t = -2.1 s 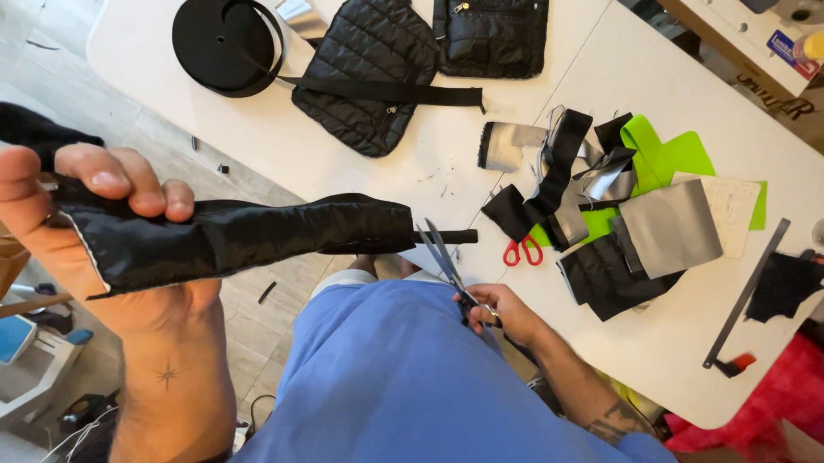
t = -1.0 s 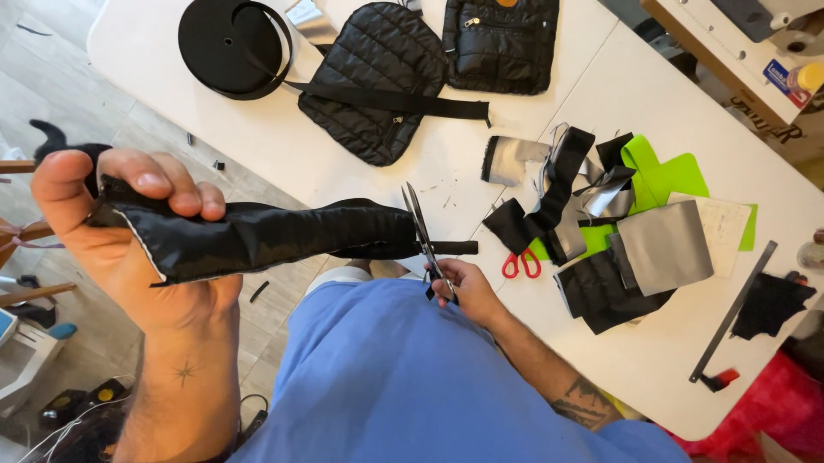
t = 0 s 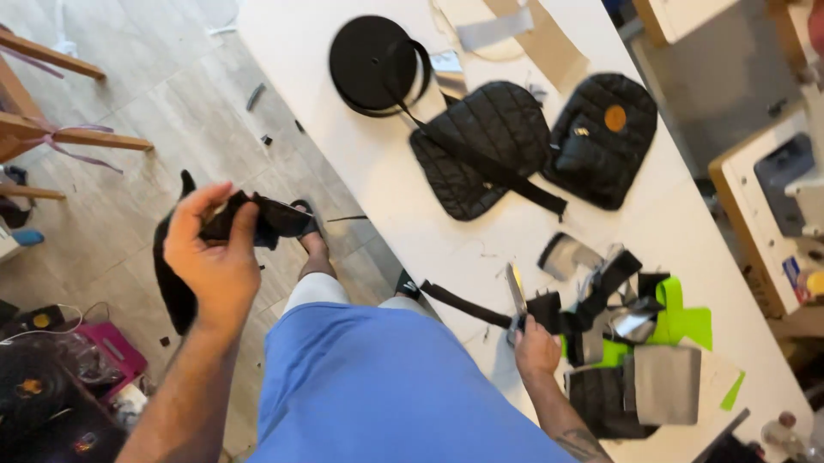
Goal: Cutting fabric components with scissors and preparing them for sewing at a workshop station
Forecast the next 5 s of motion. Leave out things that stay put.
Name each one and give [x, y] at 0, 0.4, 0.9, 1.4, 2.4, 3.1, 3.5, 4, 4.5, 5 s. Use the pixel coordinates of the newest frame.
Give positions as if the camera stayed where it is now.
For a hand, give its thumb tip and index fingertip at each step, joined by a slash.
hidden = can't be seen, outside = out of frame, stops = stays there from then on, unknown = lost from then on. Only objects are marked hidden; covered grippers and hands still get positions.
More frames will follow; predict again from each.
black quilted zipper panel: [257, 220] [113, 154] outside outside outside outside outside outside outside outside
left hand: [245, 204]/[227, 188] [114, 136]/[90, 116] outside outside outside outside outside outside outside outside
right hand: [517, 332]/[529, 317] [303, 183]/[306, 168] outside outside outside outside outside outside outside outside

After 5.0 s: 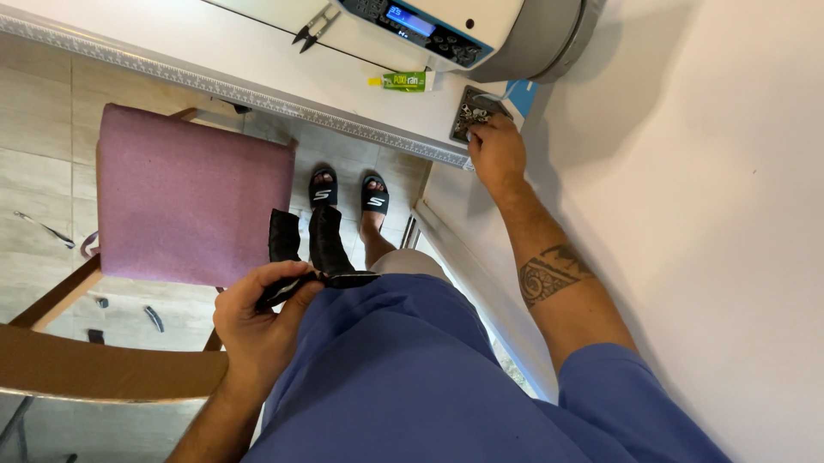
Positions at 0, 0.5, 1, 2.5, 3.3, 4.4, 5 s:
black quilted zipper panel: [318, 261] [312, 266] [303, 275] [137, 402] [149, 423] [147, 453] [116, 455]
metal zipper slider: hidden hidden hidden [146, 444] [103, 436] [112, 449] [106, 432]
left hand: [320, 280]/[303, 267] [316, 285]/[298, 269] [309, 291]/[290, 273] [141, 393]/[104, 381] [153, 401]/[95, 388] [176, 416]/[120, 392] [153, 406]/[93, 386]
right hand: [473, 134]/[471, 128] [461, 128]/[464, 133] [465, 129]/[470, 134] [146, 449]/[143, 440] [116, 423]/[83, 451] [118, 422]/[104, 457] outside

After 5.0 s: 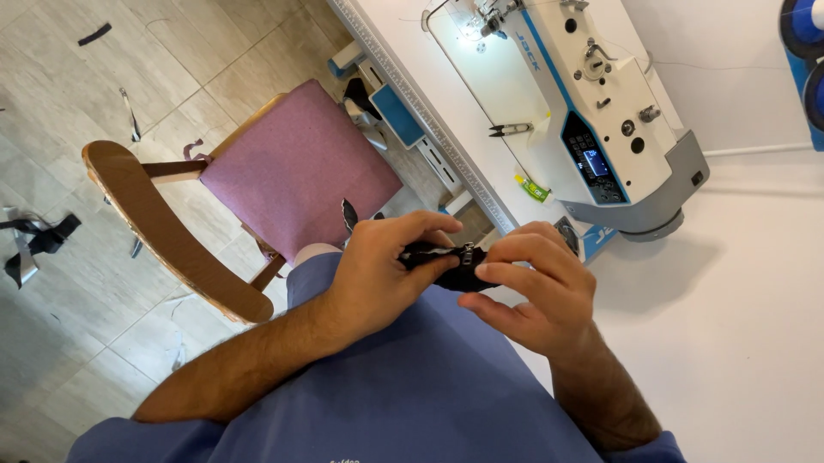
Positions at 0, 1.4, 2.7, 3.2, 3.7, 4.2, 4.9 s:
black quilted zipper panel: [456, 268] [438, 260] [447, 256] [434, 254] [408, 230] [400, 223] [411, 209]
metal zipper slider: [467, 251] [455, 259] [457, 251] [438, 243] hidden hidden hidden
left hand: [455, 260]/[461, 226] [449, 262]/[455, 262] [449, 253]/[453, 247] [436, 243]/[450, 196] [406, 229]/[399, 186] [422, 260]/[437, 224] [431, 245]/[448, 193]
right hand: [463, 287]/[477, 271] [460, 248]/[454, 247] [464, 242]/[463, 238] [451, 251]/[437, 246] [441, 261]/[427, 250] [432, 257]/[421, 253] [442, 245]/[433, 231]

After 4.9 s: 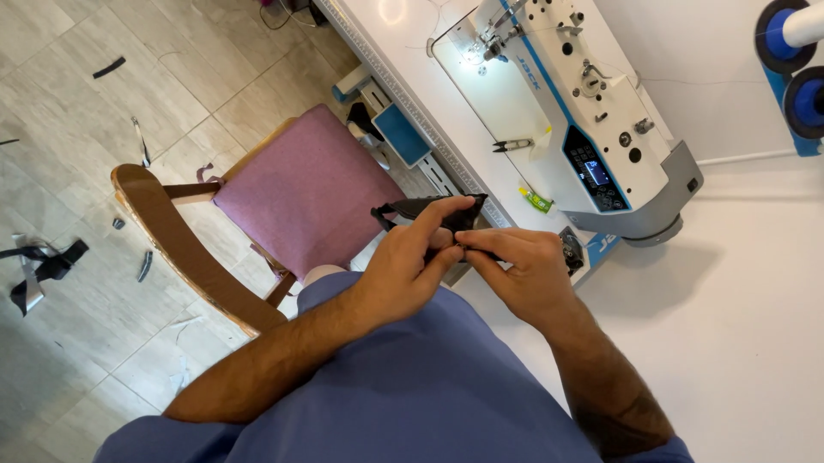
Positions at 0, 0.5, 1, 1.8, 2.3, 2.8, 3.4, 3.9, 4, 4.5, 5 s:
black quilted zipper panel: [435, 215] [487, 199] [444, 194] [437, 196] [440, 224] [434, 230] [412, 243] [418, 235] [419, 236] stops
left hand: [455, 248]/[470, 199] [407, 218]/[406, 168] [452, 249]/[458, 238] [427, 211]/[352, 137] [445, 220]/[433, 181] [435, 229]/[430, 208] [407, 253]/[403, 235] [420, 254]/[414, 237] [422, 253]/[417, 235] [424, 248]/[421, 234] [425, 240]/[420, 222]
right hand: [465, 248]/[456, 235] [573, 197]/[584, 186] [483, 233]/[512, 176] [433, 234]/[451, 218] [437, 238]/[453, 250] [461, 249]/[462, 229] [554, 267]/[557, 265] [548, 251]/[556, 260] [550, 250]/[557, 260] [569, 252]/[567, 255] [469, 322]/[472, 317]

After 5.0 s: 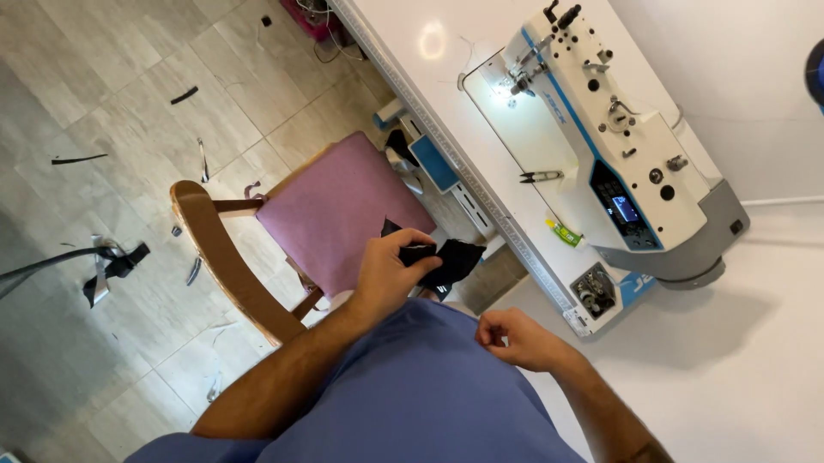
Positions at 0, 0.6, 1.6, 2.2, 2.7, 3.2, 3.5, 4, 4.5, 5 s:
black quilted zipper panel: [438, 257] [445, 271] [449, 284] [458, 285] [463, 290] [464, 309] [466, 309] [468, 307] [467, 304] [467, 287]
metal zipper slider: hidden [500, 272] [463, 276] [474, 278] [475, 276] [482, 274] [487, 274] [478, 274] [474, 273] [470, 263]
left hand: [438, 261]/[435, 243] [445, 268]/[444, 253] [452, 283]/[456, 274] [449, 283]/[456, 275] [454, 289]/[459, 278] [460, 283]/[463, 277] [462, 284]/[465, 279] [464, 281]/[466, 275] [463, 280]/[465, 272] [465, 275]/[462, 265]
right hand: [481, 348]/[485, 343] [497, 278]/[499, 266] [467, 276]/[467, 271] [474, 282]/[475, 275] [474, 278]/[472, 271] [484, 273]/[483, 268] [489, 273]/[487, 269] [479, 273]/[477, 263] [471, 275]/[472, 265] [457, 276]/[483, 263]

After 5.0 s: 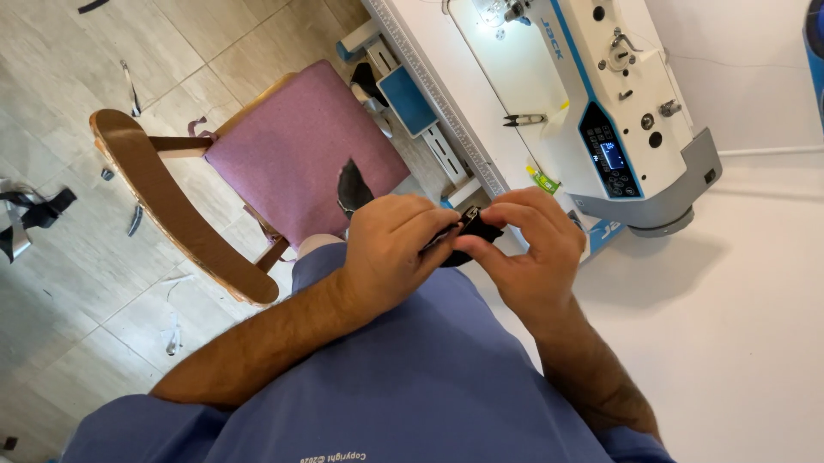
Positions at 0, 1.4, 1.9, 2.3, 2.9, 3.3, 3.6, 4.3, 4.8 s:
black quilted zipper panel: [466, 240] [459, 251] [463, 257] [469, 258] [459, 264] [440, 251] [440, 254] [451, 250] [457, 246]
metal zipper slider: [470, 213] [472, 224] [474, 231] [472, 235] [476, 233] [459, 246] [453, 250] [460, 240] [465, 232]
left hand: [463, 226]/[460, 216] [476, 234]/[466, 224] [471, 236]/[471, 224] [465, 235]/[467, 225] [449, 232]/[456, 225] [446, 248]/[446, 246] [443, 259]/[440, 256] [455, 254]/[454, 248] [459, 246]/[457, 242]
right hand: [456, 229]/[485, 213] [476, 221]/[477, 229] [481, 228]/[481, 234] [516, 247]/[505, 226] [472, 232]/[475, 228] [460, 235]/[466, 228] [453, 246]/[458, 242] [458, 232]/[462, 227] [469, 218]/[468, 218]

